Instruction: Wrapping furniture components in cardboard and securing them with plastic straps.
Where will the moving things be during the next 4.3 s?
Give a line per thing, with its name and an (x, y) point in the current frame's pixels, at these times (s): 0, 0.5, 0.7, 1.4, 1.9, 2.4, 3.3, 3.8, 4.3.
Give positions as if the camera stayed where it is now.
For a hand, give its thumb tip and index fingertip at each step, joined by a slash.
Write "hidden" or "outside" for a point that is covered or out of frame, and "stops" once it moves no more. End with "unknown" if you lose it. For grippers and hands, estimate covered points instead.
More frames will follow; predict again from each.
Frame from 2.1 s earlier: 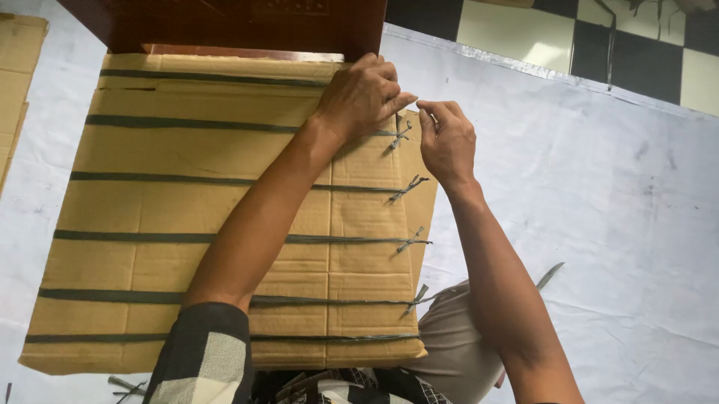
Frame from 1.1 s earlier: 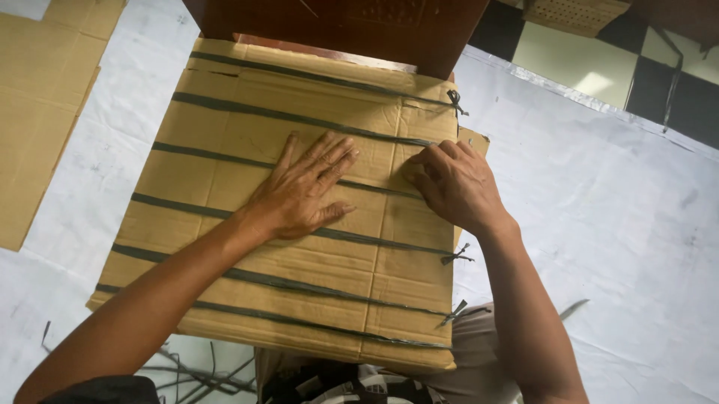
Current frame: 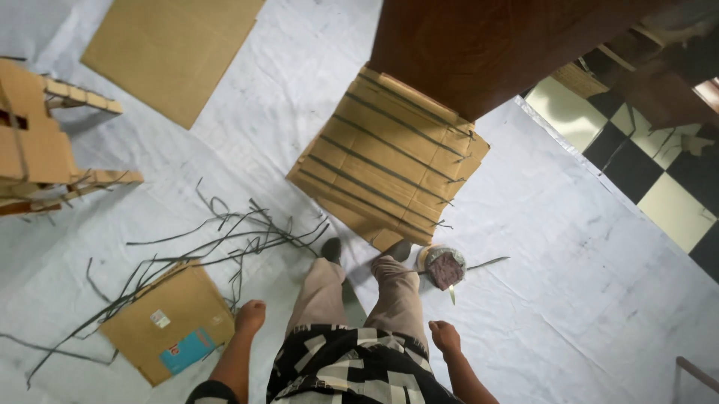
left hand: (262, 302)/(263, 304) (255, 302)/(260, 295) (257, 327)/(260, 320) (303, 334)/(304, 329) (349, 362)/(345, 355) (330, 350)/(334, 347) (236, 368)/(244, 361) (254, 342)/(262, 336) (203, 291)/(211, 287)
right hand: (431, 323)/(432, 326) (391, 281)/(397, 279) (393, 288)/(400, 283) (433, 269)/(434, 261) (430, 245)/(430, 241) (424, 247)/(427, 248) (338, 241)/(348, 240) (300, 186)/(304, 183) (175, 95)/(183, 101)

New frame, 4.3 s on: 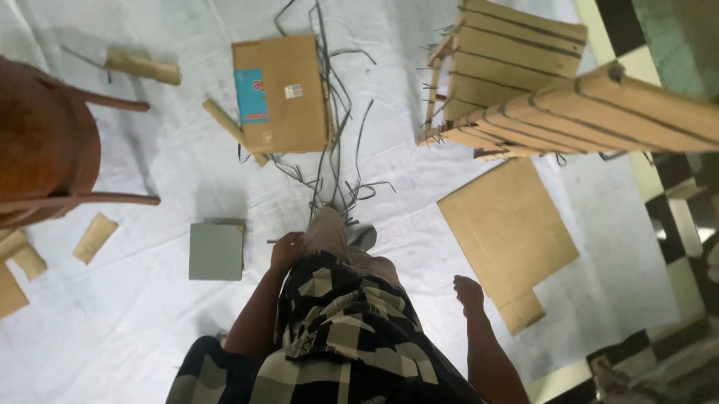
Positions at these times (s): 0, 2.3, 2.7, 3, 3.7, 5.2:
folded cardboard sheet with blue printed label: (281, 94) (281, 94) (281, 94) (286, 86) (275, 81) (253, 144)
plain folded cardboard sheet with torn slit: hidden hidden hidden hidden (248, 97) (268, 96)
left hand: (303, 239)/(303, 236) (313, 112)/(317, 109) (299, 120)/(302, 126) (304, 138)/(307, 142) (306, 131)/(296, 128) (295, 149)/(288, 151)
right hand: (462, 279)/(456, 275) (343, 98)/(348, 101) (326, 114)/(331, 118) (319, 120)/(327, 126) (321, 81)/(319, 85) (314, 86)/(318, 79)

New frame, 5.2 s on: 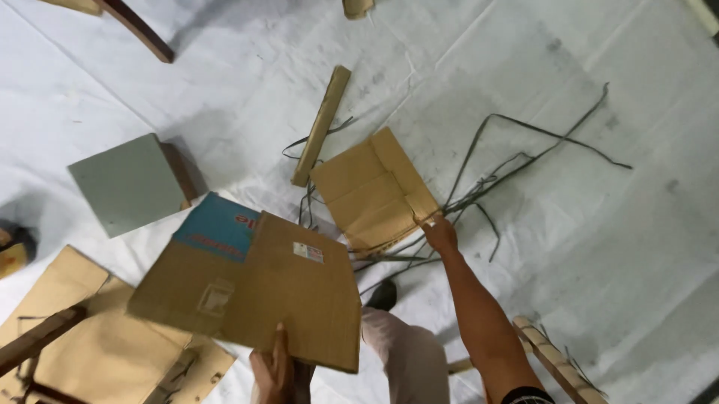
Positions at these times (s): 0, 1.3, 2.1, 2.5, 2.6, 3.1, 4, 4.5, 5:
folded cardboard sheet with blue printed label: (258, 286) outside outside hidden hidden hidden hidden outside outside
plain folded cardboard sheet with torn slit: (374, 193) outside outside outside outside outside outside hidden outside
left hand: (295, 337)/(284, 332) outside outside outside outside outside outside outside outside
right hand: (420, 226)/(432, 221) (394, 374)/(408, 375) outside outside outside outside outside outside outside

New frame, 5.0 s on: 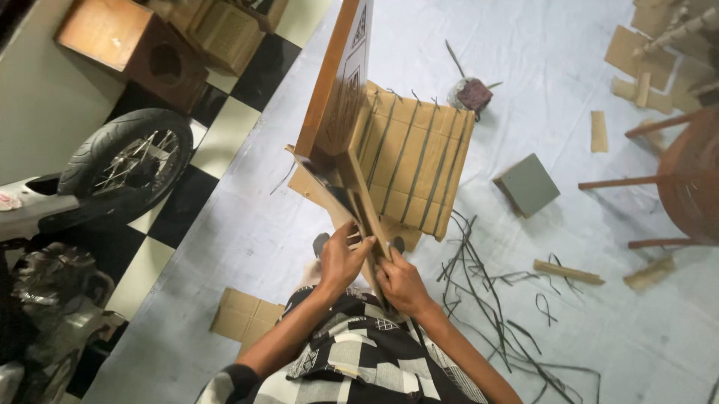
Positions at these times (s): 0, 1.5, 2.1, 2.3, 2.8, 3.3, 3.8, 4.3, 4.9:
folded cardboard sheet with blue printed label: (331, 204) (436, 292) (510, 281) (495, 299) (485, 305) (448, 244) (489, 260) (472, 270) (455, 244)
plain folded cardboard sheet with torn slit: (368, 211) (477, 275) (447, 346) (430, 358) (420, 376) (451, 359) (446, 343) (450, 338) (474, 269)
left hand: (375, 239)/(353, 223) (432, 269)/(429, 263) (380, 241)/(363, 240) (394, 250)/(367, 249) (378, 264)/(374, 269) (397, 237)/(398, 222) (435, 339)/(456, 334) (433, 366)/(449, 326) (456, 294)/(436, 291)
right hand: (378, 269)/(378, 268) (492, 336)/(502, 339) (537, 386)/(532, 374) (516, 394)/(510, 378) outside/(502, 397) (471, 379)/(469, 380) (507, 324)/(490, 304) (477, 309)/(463, 308) (451, 308)/(451, 310)

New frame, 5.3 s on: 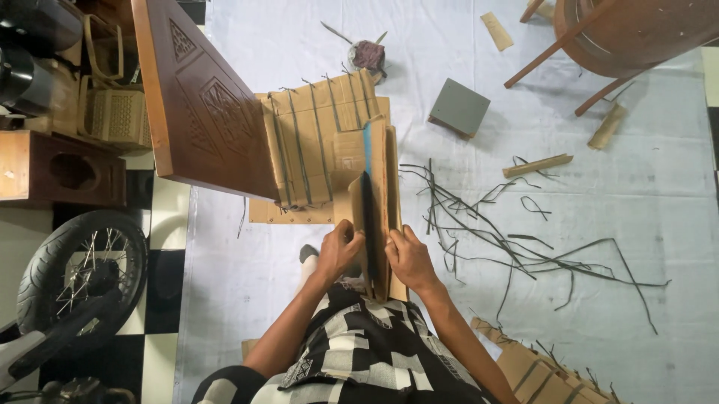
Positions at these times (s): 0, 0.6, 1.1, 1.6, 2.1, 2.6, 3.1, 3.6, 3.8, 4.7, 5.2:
folded cardboard sheet with blue printed label: (365, 202) (361, 216) (313, 227) (218, 180) (132, 84) (112, 41) (152, 63) (142, 51) (137, 51) (141, 61) (120, 50)
plain folded cardboard sheet with torn slit: (393, 202) (432, 182) (371, 238) (306, 193) (222, 83) (180, 56) (194, 84) (172, 57) (170, 63) (233, 93) (343, 107)
left hand: (364, 233)/(356, 239) (296, 264)/(302, 261) (216, 276)/(230, 278) (138, 218)/(150, 231) (123, 130)/(133, 143) (147, 82)/(164, 93) (236, 210)/(234, 181) (237, 198)/(236, 168) (236, 191)/(237, 161) (200, 190)/(190, 126) (196, 188)/(185, 122)
right hand: (389, 243)/(389, 245) (421, 209)/(421, 213) (368, 208)/(367, 211) (301, 181)/(300, 186) (214, 119)/(219, 128) (172, 92)/(189, 103) (190, 119)/(196, 122) (160, 115)/(180, 119) (156, 112)/(168, 115) (249, 129)/(270, 117) (378, 177)/(381, 159)

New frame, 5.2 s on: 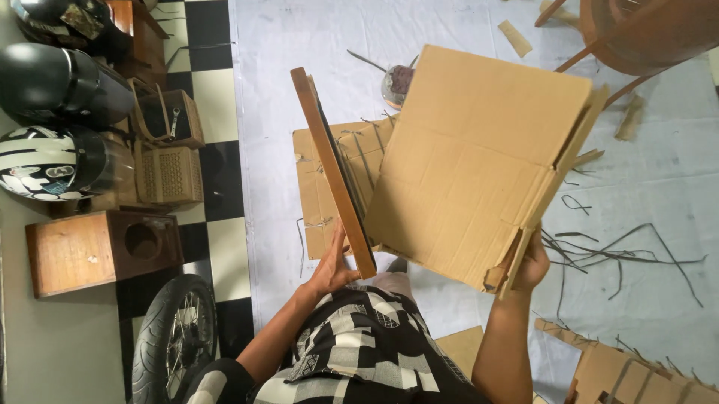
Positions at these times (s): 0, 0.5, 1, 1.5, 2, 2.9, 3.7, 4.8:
folded cardboard sheet with blue printed label: (343, 174) (346, 171) (343, 171) (339, 155) (313, 82) (313, 82) hidden hidden
plain folded cardboard sheet with torn slit: (477, 168) (465, 172) (450, 148) (434, 145) (478, 107) (448, 85) (266, 176) (326, 168)
left hand: (375, 276)/(345, 210) (346, 257)/(340, 212) (351, 210)/(314, 179) (342, 187)/(301, 157) (397, 124)/(378, 86) (346, 134)/(338, 132) (218, 245)/(213, 227) (359, 272)/(342, 222)
right hand: (532, 236)/(529, 216) (515, 235)/(508, 221) (500, 208)/(500, 185) (484, 197)/(484, 174) (529, 188)/(523, 159) (542, 170)/(547, 142) (349, 198)/(354, 157) (352, 266)/(344, 217)

